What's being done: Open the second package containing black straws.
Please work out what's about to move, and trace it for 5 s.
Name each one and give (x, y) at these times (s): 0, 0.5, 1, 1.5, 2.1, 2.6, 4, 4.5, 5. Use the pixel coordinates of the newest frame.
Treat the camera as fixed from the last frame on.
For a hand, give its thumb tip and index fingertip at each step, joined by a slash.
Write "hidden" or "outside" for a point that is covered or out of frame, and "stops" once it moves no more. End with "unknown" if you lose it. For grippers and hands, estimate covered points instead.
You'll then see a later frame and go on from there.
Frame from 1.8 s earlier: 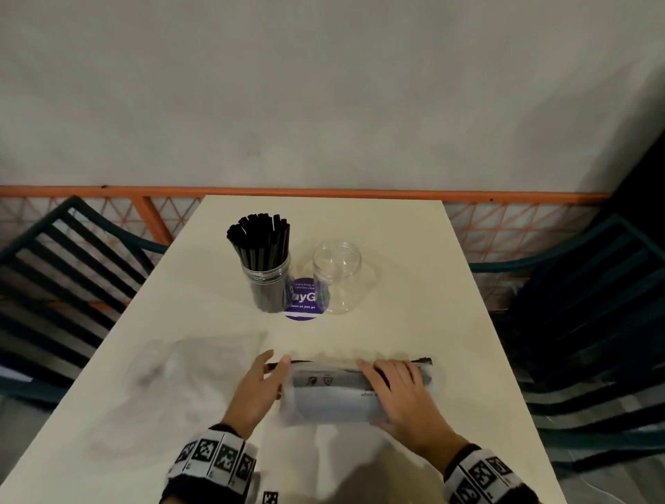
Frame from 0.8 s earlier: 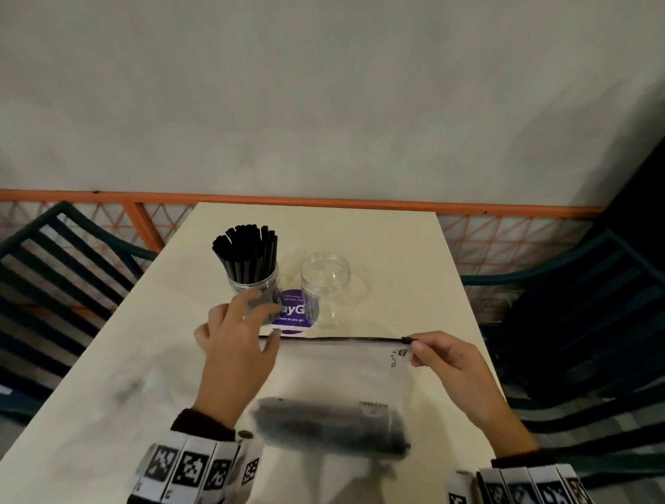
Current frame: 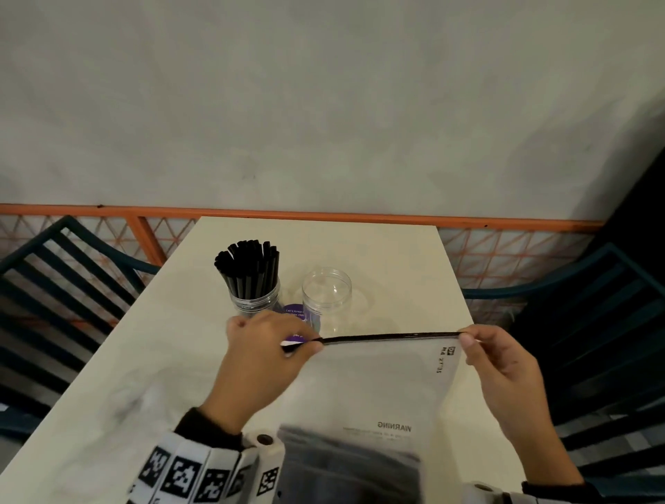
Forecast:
frosted plastic zip bag: (361, 410) (356, 408) (361, 407) (351, 398) (354, 405) (346, 402) (349, 390) (355, 385) (349, 400)
bundle of thin black straws: (349, 470) (353, 452) (357, 447) (351, 446) (352, 444) (346, 441) (348, 421) (350, 410) (347, 426)
left hand: (323, 344)/(319, 342) (301, 341)/(297, 322) (331, 352)/(326, 364) (288, 340)/(288, 313) (294, 343)/(295, 333) (271, 353)/(263, 358) (285, 354)/(288, 358) (282, 344)/(296, 346) (287, 368)/(276, 377)
right hand: (462, 338)/(459, 338) (439, 334)/(434, 336) (443, 342)/(442, 346) (418, 349)/(419, 345) (422, 336)/(405, 336) (422, 357)/(418, 351) (413, 351)/(407, 345) (432, 350)/(410, 341) (431, 368)/(427, 364)

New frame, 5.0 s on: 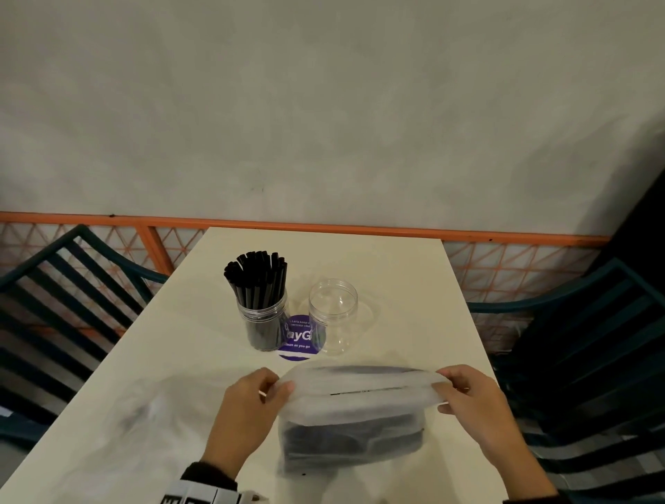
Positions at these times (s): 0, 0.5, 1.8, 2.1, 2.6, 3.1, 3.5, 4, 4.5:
frosted plastic zip bag: (355, 413) (354, 401) (359, 412) (358, 423) (362, 423) (362, 414) (356, 417) (363, 427) (362, 424)
bundle of thin black straws: (353, 439) (352, 425) (359, 428) (357, 445) (362, 433) (362, 418) (356, 433) (363, 423) (361, 418)
left hand: (293, 379)/(283, 387) (285, 370)/(304, 375) (295, 413)/(293, 404) (289, 403)/(285, 400) (314, 418)/(295, 391) (301, 409)/(292, 428) (285, 392)/(294, 397) (314, 409)/(313, 413) (291, 412)/(323, 413)
right hand: (437, 382)/(433, 377) (411, 385)/(407, 377) (429, 404)/(425, 408) (442, 403)/(431, 398) (431, 401)/(442, 399) (425, 407)/(432, 406) (432, 414)/(440, 414) (429, 421)/(435, 418) (417, 407)/(419, 406)

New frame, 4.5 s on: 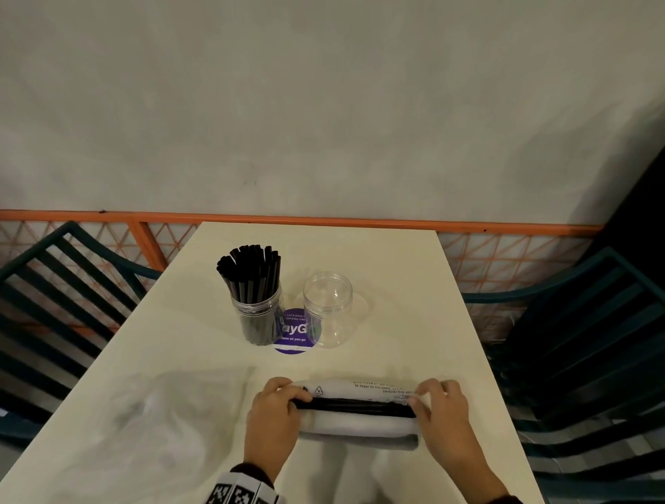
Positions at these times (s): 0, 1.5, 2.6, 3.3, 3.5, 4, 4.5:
frosted plastic zip bag: (357, 415) (348, 396) (358, 397) (356, 395) (357, 399) (349, 398) (333, 410)
bundle of thin black straws: (356, 408) (351, 388) (383, 376) (391, 377) (383, 380) (382, 380) (367, 382)
left hand: (287, 405)/(318, 405) (301, 368)/(308, 343) (319, 365)/(323, 361) (331, 375)/(342, 347) (331, 369)/(333, 374) (342, 385)/(345, 362) (312, 379)/(314, 329)
right hand: (412, 397)/(414, 396) (349, 385)/(342, 370) (364, 391)/(369, 361) (368, 401)/(369, 361) (354, 404)/(364, 356) (353, 405)/(364, 362) (342, 419)/(360, 353)

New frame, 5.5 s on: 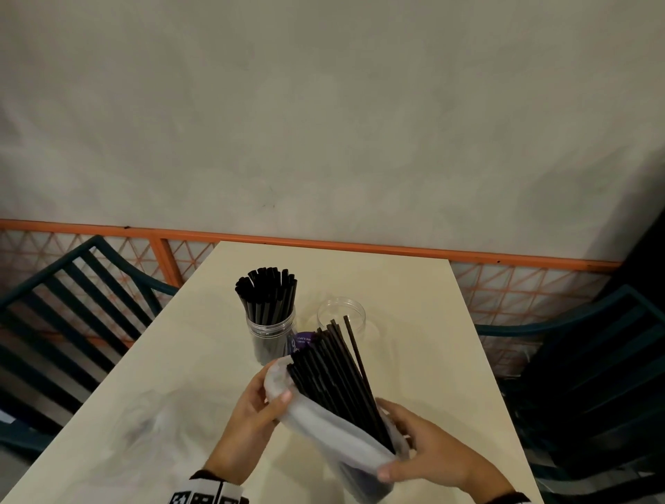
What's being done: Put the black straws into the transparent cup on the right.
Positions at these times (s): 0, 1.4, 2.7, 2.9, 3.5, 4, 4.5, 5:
frosted plastic zip bag: (338, 439) (367, 410) (387, 449) (387, 452) (408, 403) (398, 237) (371, 249) (335, 283)
bundle of thin black straws: (341, 395) (351, 350) hidden hidden (373, 370) (367, 280) (351, 301) (340, 315)
left hand: (292, 400)/(290, 360) (364, 418)/(350, 392) (413, 377)/(413, 358) (415, 375)/(419, 365) (353, 326)/(372, 315) (377, 316)/(337, 271) (361, 317)/(330, 294) (321, 311)/(314, 285)
right hand: (374, 471)/(370, 395) (386, 404)/(390, 405) (373, 454)/(398, 410) (379, 458)/(401, 416) (402, 418)/(401, 378) (388, 284)/(370, 249) (359, 301)/(340, 279) (343, 340)/(320, 290)

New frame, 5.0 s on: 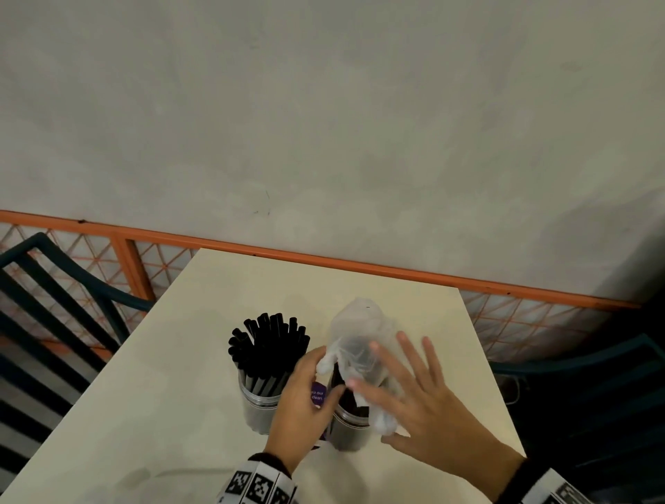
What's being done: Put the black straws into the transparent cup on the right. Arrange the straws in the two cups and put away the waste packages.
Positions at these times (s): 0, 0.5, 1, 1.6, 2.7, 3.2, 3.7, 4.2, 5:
frosted plastic zip bag: (361, 348) (390, 316) (408, 329) outside outside outside outside outside outside
left hand: (343, 386)/(333, 348) (344, 348)/(348, 325) (337, 377)/(338, 356) outside outside outside outside outside (391, 454)/(332, 372)
right hand: (374, 433)/(349, 371) (418, 378)/(439, 336) (468, 357)/(474, 347) outside outside outside outside outside (390, 462)/(405, 363)

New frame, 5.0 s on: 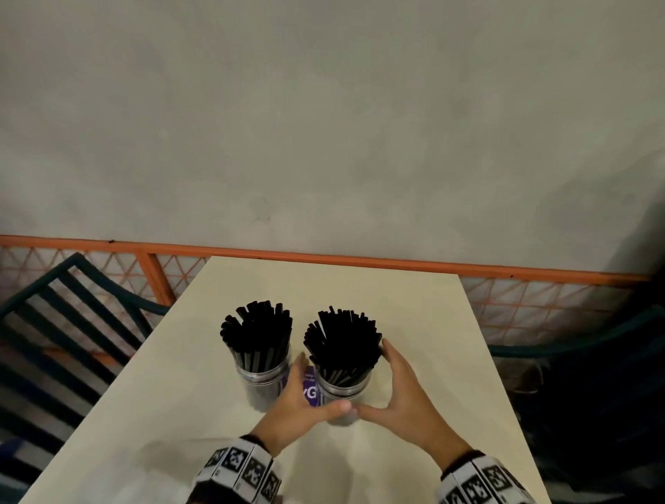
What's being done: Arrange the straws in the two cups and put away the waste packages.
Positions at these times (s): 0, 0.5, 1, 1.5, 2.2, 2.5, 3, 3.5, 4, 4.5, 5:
bundle of thin black straws: (343, 355) (355, 355) (356, 351) (356, 350) (350, 354) (350, 353) (353, 348) (350, 347) (351, 353) stops
left hand: (356, 408)/(314, 346) (373, 383)/(346, 325) (362, 350)/(346, 315) (382, 379)/(353, 309) (373, 369)/(348, 330) (371, 380)/(344, 322) (373, 378)/(345, 309) (371, 363)/(349, 317) (290, 403)/(278, 385) (263, 370)/(237, 303) (271, 362)/(253, 310)
right hand: (351, 412)/(377, 334) (332, 366)/(360, 314) (339, 357)/(350, 323) (335, 346)/(351, 313) (330, 365)/(341, 322) (325, 369)/(348, 319) (325, 368)/(353, 312) (328, 362)/(342, 320) (341, 446)/(354, 443) (236, 375)/(290, 317) (242, 365)/(269, 313)

